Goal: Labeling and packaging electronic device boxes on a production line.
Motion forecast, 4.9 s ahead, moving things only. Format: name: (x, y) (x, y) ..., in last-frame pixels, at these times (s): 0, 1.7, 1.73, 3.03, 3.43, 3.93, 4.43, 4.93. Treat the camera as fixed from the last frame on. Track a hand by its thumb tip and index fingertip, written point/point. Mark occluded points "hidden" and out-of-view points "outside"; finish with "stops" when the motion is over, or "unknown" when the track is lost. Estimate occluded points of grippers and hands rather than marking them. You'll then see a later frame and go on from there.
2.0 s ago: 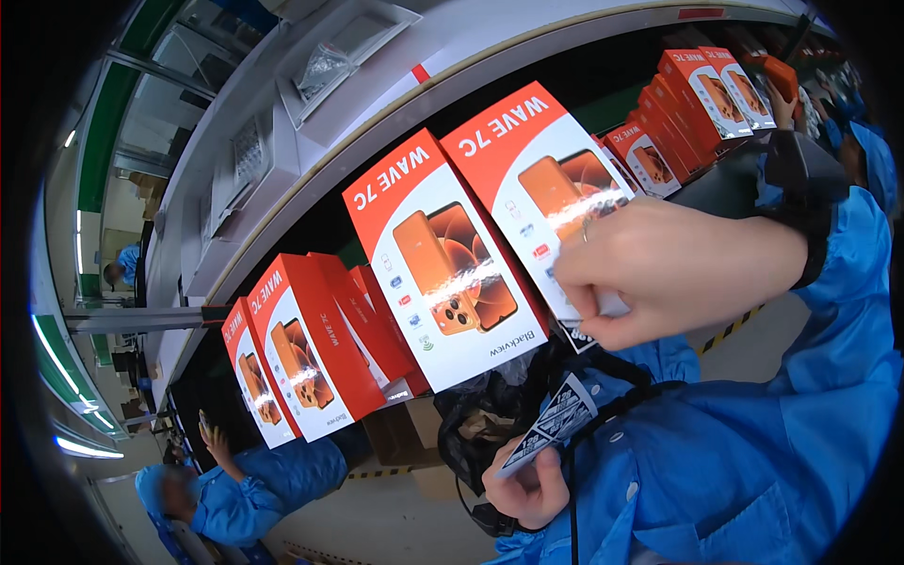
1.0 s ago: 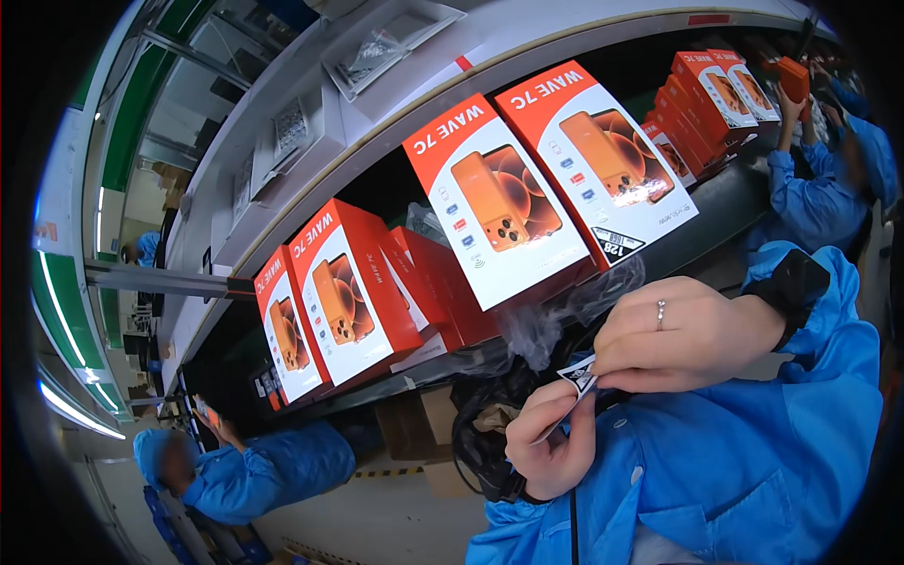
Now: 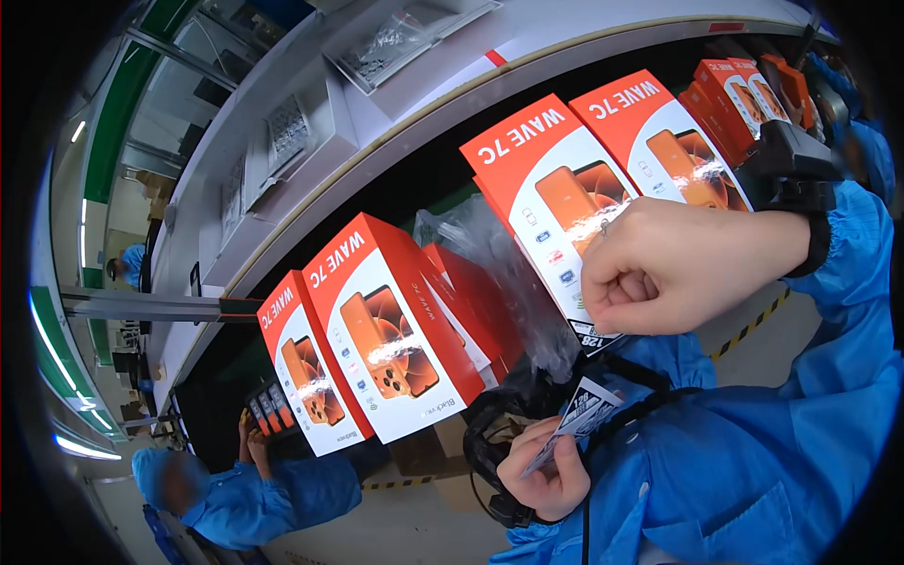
sheet of triangular labels: (579, 417) (538, 474) (531, 474) (415, 494) (410, 492) (413, 528) (366, 478) (362, 481)
left hand: (566, 438)/(533, 443) (576, 474)/(538, 468) (564, 477)/(531, 471) (410, 515)/(380, 501) (426, 535)/(404, 508) (440, 531)/(429, 504) (403, 497)/(367, 493) (379, 495)/(346, 495)
right hand: (612, 325)/(620, 318) (606, 477)/(604, 458) (597, 480)/(597, 459) (417, 426)/(426, 401) (435, 507)/(445, 479) (440, 549)/(429, 534) (386, 527)/(403, 512) (333, 442)/(349, 432)

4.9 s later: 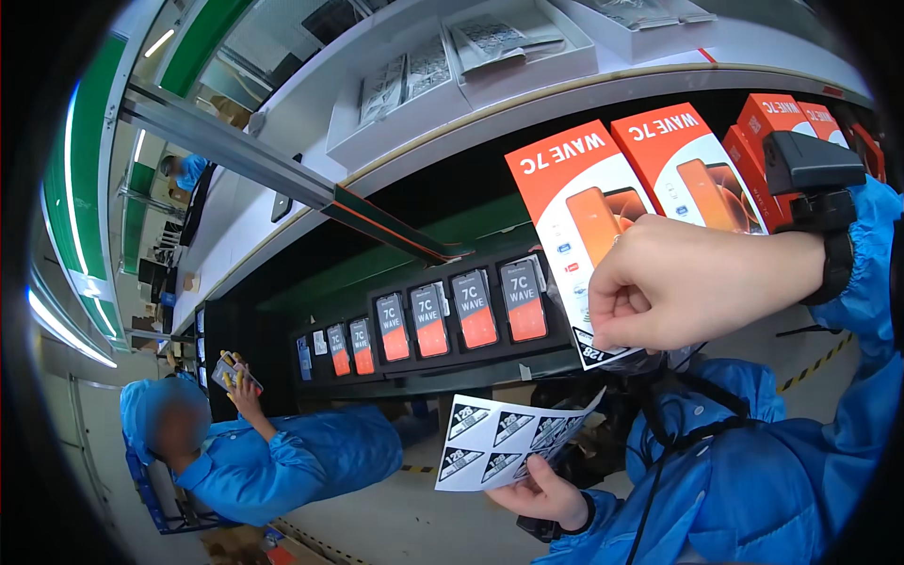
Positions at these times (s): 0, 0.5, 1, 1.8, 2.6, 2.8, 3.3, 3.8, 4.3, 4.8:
sheet of triangular labels: (508, 442) (507, 466) (601, 331) (776, 249) (775, 266) (764, 255) (765, 236) (684, 223) (738, 176) (835, 226)
pair of orange and white phone boxes: (647, 219) (647, 219) (635, 224) (835, 152) (784, 200) (764, 196) (764, 185) (742, 197) (785, 169) (825, 160)
left hand: (532, 462)/(474, 463) (525, 482)/(470, 468) (542, 356)/(529, 307) (842, 259)/(810, 205) (778, 254)/(770, 245) (760, 237)/(759, 231) (749, 229)/(745, 216) (730, 225)/(728, 224) (766, 185)/(761, 182) (838, 237)/(832, 233)
right hand: (610, 341)/(621, 332) (622, 333)/(635, 302) (752, 282)/(715, 217) unknown

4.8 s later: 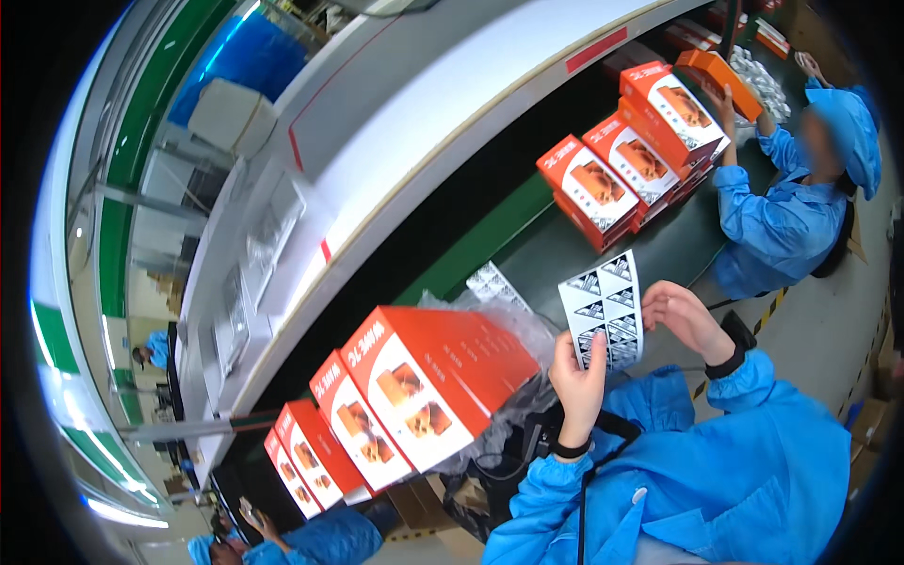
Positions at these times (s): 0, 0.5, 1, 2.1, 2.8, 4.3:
sheet of triangular labels: (603, 311) (490, 456) (537, 470) (549, 312) (468, 439) (468, 439)
partly used sheet of triangular labels: (494, 287) (494, 287) (497, 282) (605, 306) (623, 369) (444, 490)
left hand: (598, 337)/(587, 333) (519, 486)/(472, 470) (554, 489)/(528, 474) (540, 296)/(509, 297) (617, 363)/(606, 348) (439, 508)/(423, 502)
right hand: (662, 295)/(647, 297) (539, 468)/(533, 460) (531, 292)/(517, 284) (643, 340)/(678, 309) (641, 343)/(627, 307) (437, 447)/(444, 439)

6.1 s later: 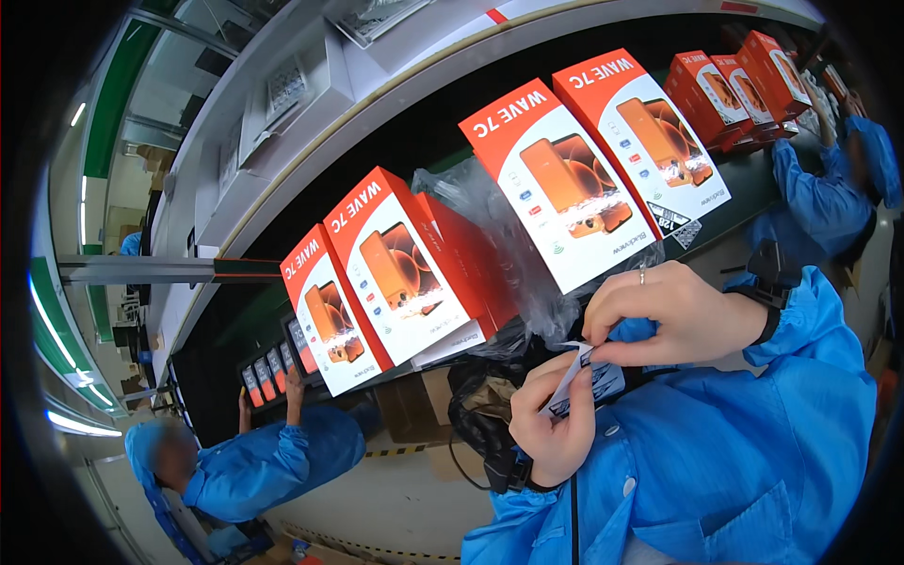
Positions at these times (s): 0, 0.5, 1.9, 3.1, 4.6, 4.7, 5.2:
partly used sheet of triangular labels: (579, 379) (559, 370) (560, 349) (383, 419) (374, 450) (369, 453) (346, 440)
left hand: (587, 372)/(558, 370) (538, 376)/(523, 364) (556, 376)/(495, 352) (383, 430)/(349, 422) (399, 458)/(393, 442) (395, 460)/(392, 444) (356, 446)/(335, 443)
right hand: (606, 363)/(608, 343) (579, 375)/(588, 358) (605, 347)/(624, 305) (417, 381)/(431, 369) (392, 468)/(379, 451) (385, 473)/(373, 455) (342, 405)/(353, 398)

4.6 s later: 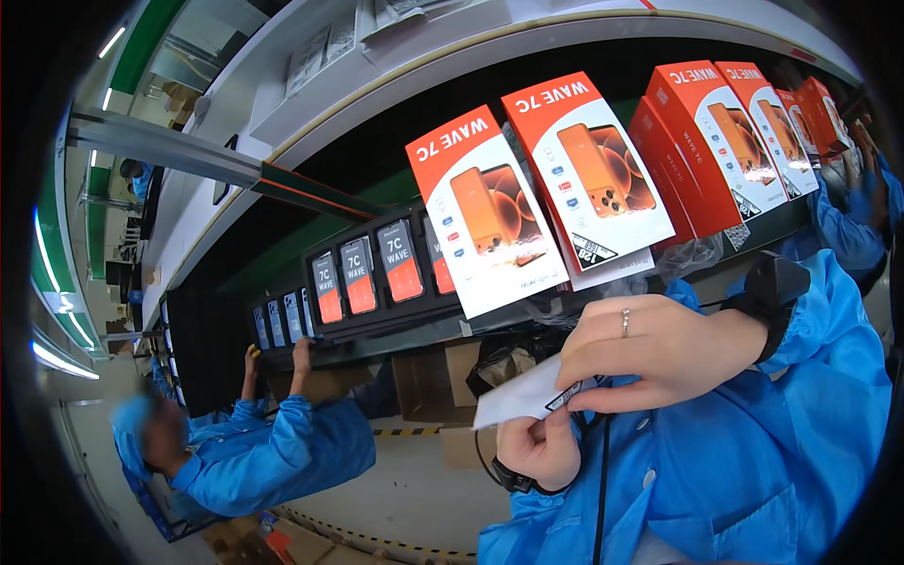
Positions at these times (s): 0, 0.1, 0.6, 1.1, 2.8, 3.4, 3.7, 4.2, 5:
partly used sheet of triangular labels: (530, 395) (515, 402) (428, 399) (431, 387) (797, 165) (786, 148) (821, 177) (797, 212) (733, 272)
pair of orange and white phone boxes: (537, 195) (537, 195) (537, 195) (537, 195) (813, 99) (804, 100) stops
left hand: (547, 410)/(535, 389) (537, 413)/(528, 393) (445, 405)/(406, 403) (450, 398)/(406, 391) (788, 133)/(785, 131) (773, 123)/(772, 122) (820, 166)/(810, 158) (810, 223)/(794, 210) (750, 291)/(724, 283)
right hand: (587, 408)/(573, 384) (570, 419)/(557, 394) (499, 328)/(509, 321) (500, 300)/(520, 301) (841, 138)/(830, 122) (850, 168)/(845, 160) (841, 188)/(831, 173) (817, 218)/(816, 203) (764, 198)/(763, 196)

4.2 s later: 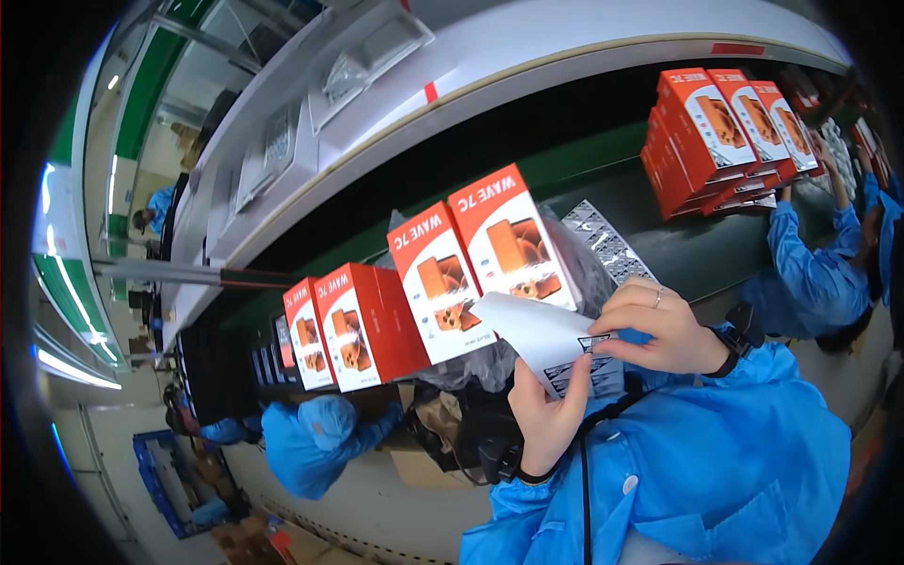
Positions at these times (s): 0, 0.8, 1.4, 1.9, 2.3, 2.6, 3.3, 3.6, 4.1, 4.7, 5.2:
partly used sheet of triangular labels: (551, 346) (472, 393) (465, 389) (464, 362) (417, 391) (415, 418) (377, 398) (380, 397) (378, 396) (355, 421) (330, 412)
left hand: (586, 356)/(558, 339) (488, 414)/(460, 402) (486, 412)/(456, 397) (479, 428)/(465, 412) (455, 427)/(447, 412) (450, 424)/(448, 411) (402, 411)/(393, 409) (406, 412)/(396, 408) (404, 414)/(387, 404) (386, 430)/(361, 415) (354, 426)/(344, 424)
right hand: (604, 348)/(603, 329) (520, 322)/(531, 315) (520, 325)/(533, 308) (500, 384)/(502, 359) (474, 420)/(458, 401) (454, 426)/(443, 409) (450, 358)/(457, 351) (452, 346)/(465, 346) (454, 349)/(462, 335) (393, 432)/(392, 417) (360, 427)/(360, 419)

